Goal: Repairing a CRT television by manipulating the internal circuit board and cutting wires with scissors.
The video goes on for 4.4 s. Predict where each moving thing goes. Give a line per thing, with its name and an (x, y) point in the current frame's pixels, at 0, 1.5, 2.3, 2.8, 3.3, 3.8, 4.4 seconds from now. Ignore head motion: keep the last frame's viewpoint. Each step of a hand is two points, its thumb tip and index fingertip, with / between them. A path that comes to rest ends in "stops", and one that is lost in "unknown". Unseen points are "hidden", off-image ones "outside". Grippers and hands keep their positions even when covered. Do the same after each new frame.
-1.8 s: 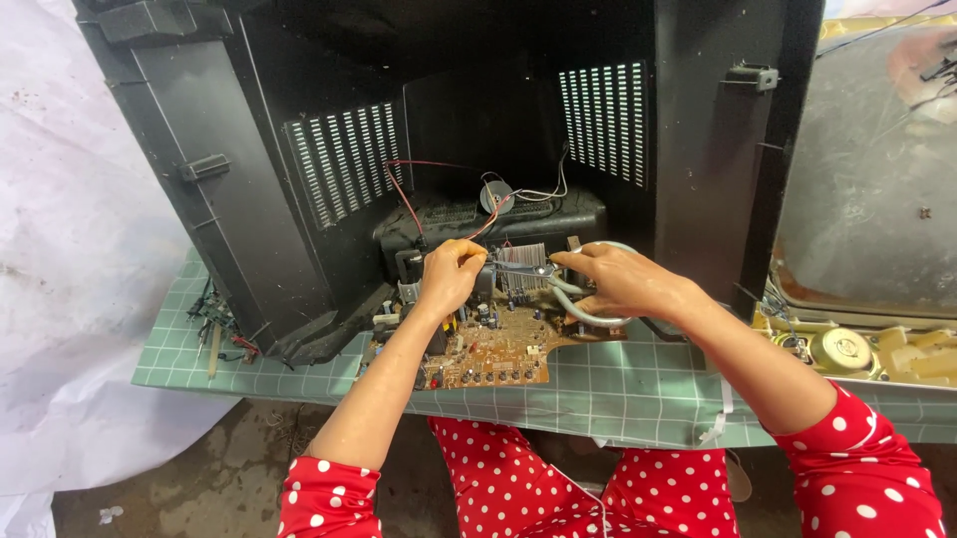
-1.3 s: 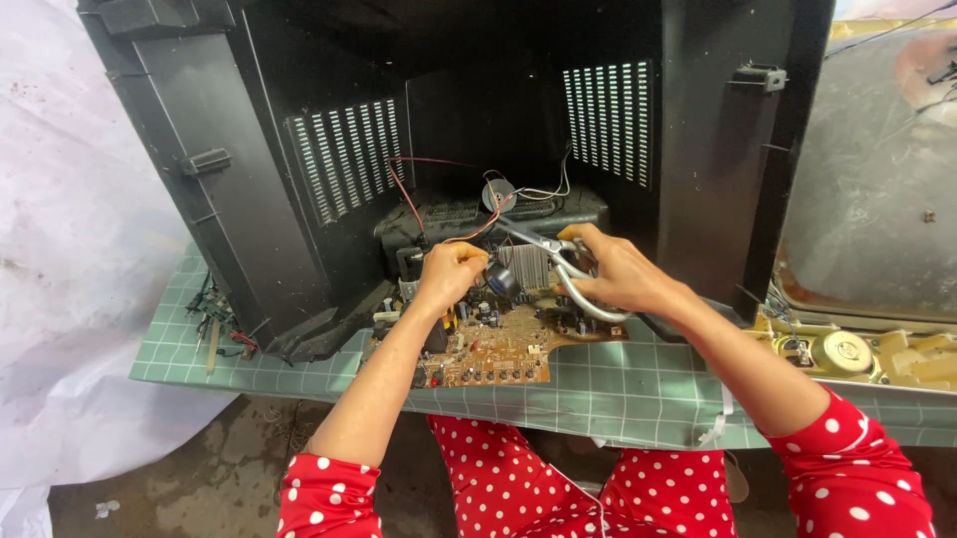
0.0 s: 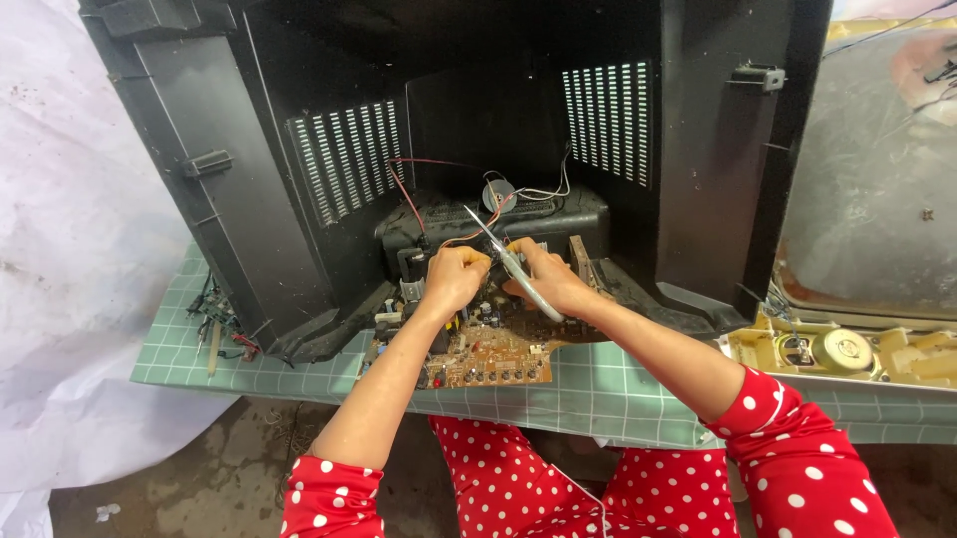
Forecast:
grey-handled scissors: (511, 265) (520, 248) (511, 242) (537, 247) (562, 275) (555, 271) (554, 269)
right hand: (500, 292)/(504, 258) (513, 265)/(508, 234) (507, 266)/(498, 235) (524, 269)/(522, 235) (559, 320)/(561, 255) (554, 300)/(556, 252) (559, 293)/(553, 246)

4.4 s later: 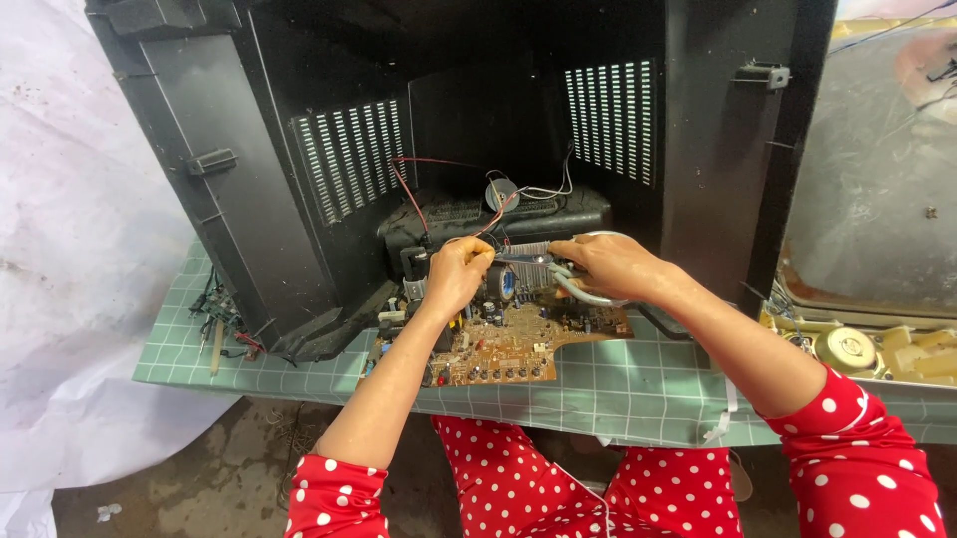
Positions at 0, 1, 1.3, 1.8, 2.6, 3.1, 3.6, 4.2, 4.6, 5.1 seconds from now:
right hand: (561, 292)/(556, 246) (568, 296)/(558, 250) (560, 294)/(557, 252) (555, 311)/(556, 250) (562, 293)/(556, 254) (556, 297)/(547, 257) (561, 330)/(559, 258) (577, 307)/(561, 259) (574, 301)/(563, 258) (571, 297)/(556, 253)

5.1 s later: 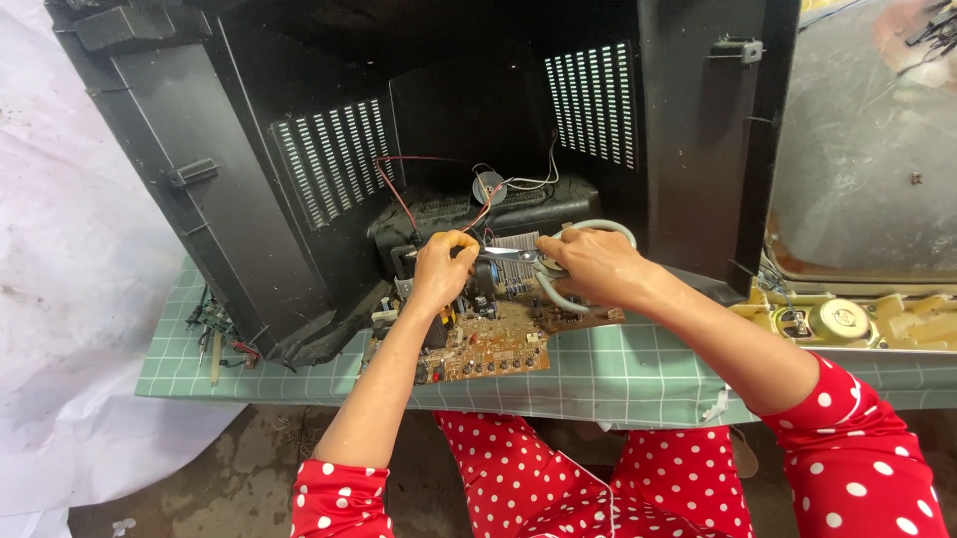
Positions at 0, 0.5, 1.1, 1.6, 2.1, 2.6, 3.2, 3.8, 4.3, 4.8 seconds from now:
grey-handled scissors: (540, 265) (534, 262) (532, 264) (536, 271) (619, 302) (628, 363) (636, 357) stops
right hand: (563, 287)/(546, 243) (555, 281)/(538, 242) (543, 303)/(543, 251) (557, 293)/(551, 260) (623, 334)/(617, 282) (645, 383)/(635, 349) (580, 323)/(579, 315) (492, 262)/(494, 257) (492, 257)/(502, 261) (491, 256)/(506, 258)

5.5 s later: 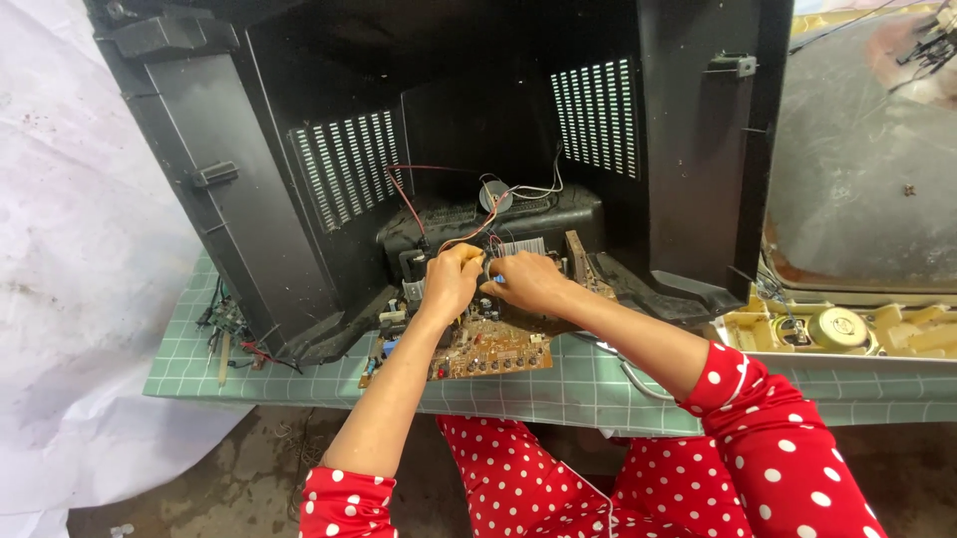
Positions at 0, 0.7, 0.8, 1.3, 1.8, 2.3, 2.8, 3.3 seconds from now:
roll of black electrical tape: (495, 276) (565, 289) (604, 314) (606, 379) (583, 367) (577, 361) stops
left hand: (477, 263)/(482, 257) (477, 265)/(480, 249) (479, 266)/(481, 251) (476, 271)/(478, 256) (530, 433)/(534, 412) (530, 444)/(529, 423) (529, 437)/(527, 417) (515, 419)/(510, 400)
right hand: (489, 287)/(499, 280) (582, 284)/(582, 303) (629, 315)/(627, 333) (618, 399)/(621, 393) (603, 388)/(597, 374) (742, 449)/(748, 424) (779, 439)/(781, 421) (719, 406)/(715, 391)

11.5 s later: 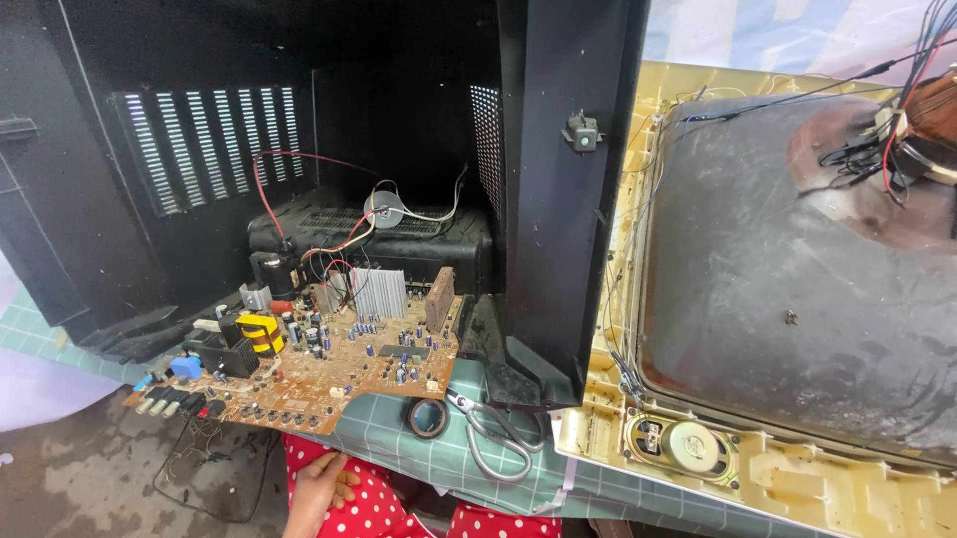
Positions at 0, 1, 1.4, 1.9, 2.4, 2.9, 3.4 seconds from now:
orange lighter: hidden hidden hidden (364, 307) (380, 271) (378, 276) (381, 285)
left hand: (339, 459)/(349, 459) (350, 457)/(358, 455) (288, 472)/(297, 456) (270, 303)/(282, 281) (335, 282)/(343, 281) (343, 293)/(355, 286) (340, 277)/(351, 273)

